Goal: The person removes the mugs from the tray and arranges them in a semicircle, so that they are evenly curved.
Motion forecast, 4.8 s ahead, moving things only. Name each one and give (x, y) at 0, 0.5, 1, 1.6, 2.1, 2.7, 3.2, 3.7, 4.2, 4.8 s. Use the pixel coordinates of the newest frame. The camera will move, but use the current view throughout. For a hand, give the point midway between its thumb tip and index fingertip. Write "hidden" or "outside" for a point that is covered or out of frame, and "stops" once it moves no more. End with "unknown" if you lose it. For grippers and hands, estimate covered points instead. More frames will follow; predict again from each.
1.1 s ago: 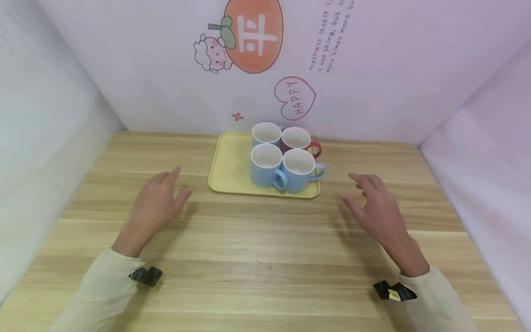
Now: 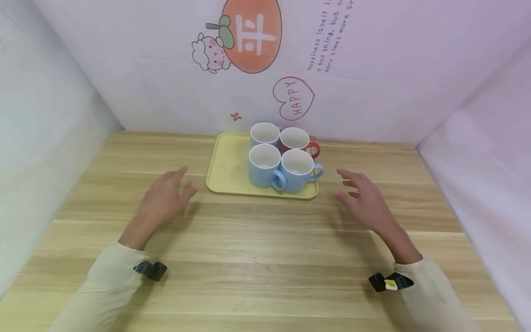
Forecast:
left hand: (196, 176) (197, 175) (199, 175) (201, 173) (207, 173) (209, 168) (212, 168) (214, 168) stops
right hand: (341, 180) (342, 177) (341, 174) (341, 173) (340, 170) (336, 165) (333, 163) (331, 164) (326, 164) (323, 163)

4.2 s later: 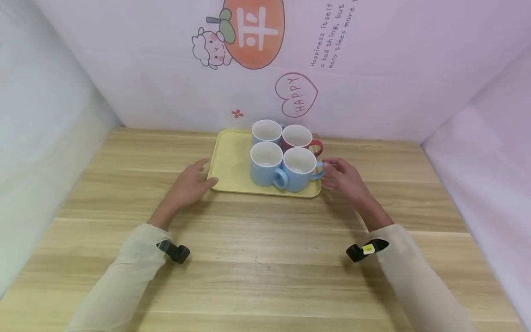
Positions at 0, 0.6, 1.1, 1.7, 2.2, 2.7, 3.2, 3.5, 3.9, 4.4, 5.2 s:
right hand: (329, 162) (326, 162) (325, 163) (323, 166) (323, 167) (324, 168) (325, 169) (326, 169) (329, 171) (332, 170) (337, 171)

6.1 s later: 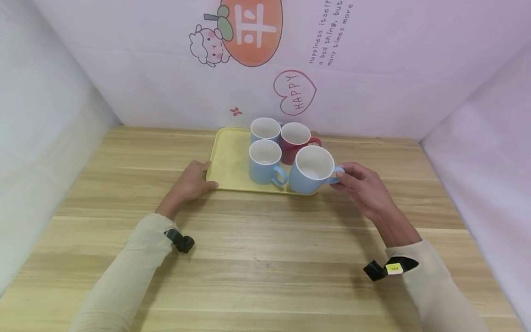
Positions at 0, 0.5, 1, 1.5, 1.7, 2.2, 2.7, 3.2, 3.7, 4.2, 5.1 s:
light blue mug: (312, 170) (311, 174) (302, 183) (295, 188) (291, 192) (279, 202) (264, 211) (249, 223) (236, 234) (225, 244) (215, 263)
right hand: (340, 173) (340, 177) (332, 183) (324, 187) (321, 190) (308, 197) (293, 204) (278, 211) (266, 220) (254, 226) (242, 240)

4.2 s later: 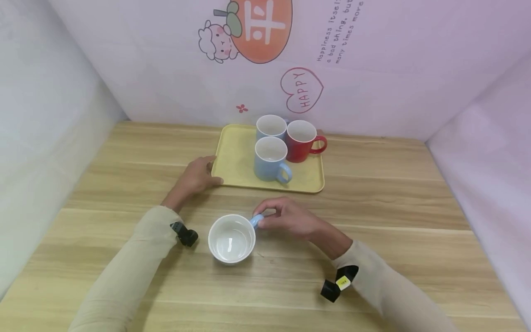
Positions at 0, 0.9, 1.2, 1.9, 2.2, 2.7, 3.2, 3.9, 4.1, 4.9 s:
light blue mug: (231, 240) (221, 258) stops
right hand: (260, 223) (248, 236) (247, 238) (243, 236) (244, 232) (247, 225) (258, 218) (278, 201) (282, 195) (306, 171)

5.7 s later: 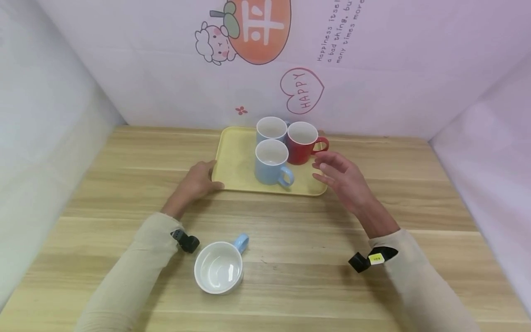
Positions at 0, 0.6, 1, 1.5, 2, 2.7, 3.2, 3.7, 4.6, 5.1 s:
right hand: (323, 160) (334, 153) (337, 151) (342, 148) (344, 142) (338, 137) (335, 136) (327, 135) stops

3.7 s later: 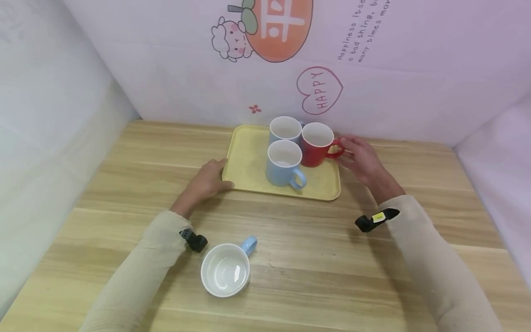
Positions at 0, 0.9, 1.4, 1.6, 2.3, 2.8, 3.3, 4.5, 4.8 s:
red mug: (316, 144) (316, 144) (316, 144) (316, 144) (317, 145) (319, 145) (324, 147) (337, 149) (341, 153)
right hand: (344, 138) (341, 142) (342, 141) (342, 141) (341, 144) (345, 147) (351, 148) (365, 150) (369, 153)

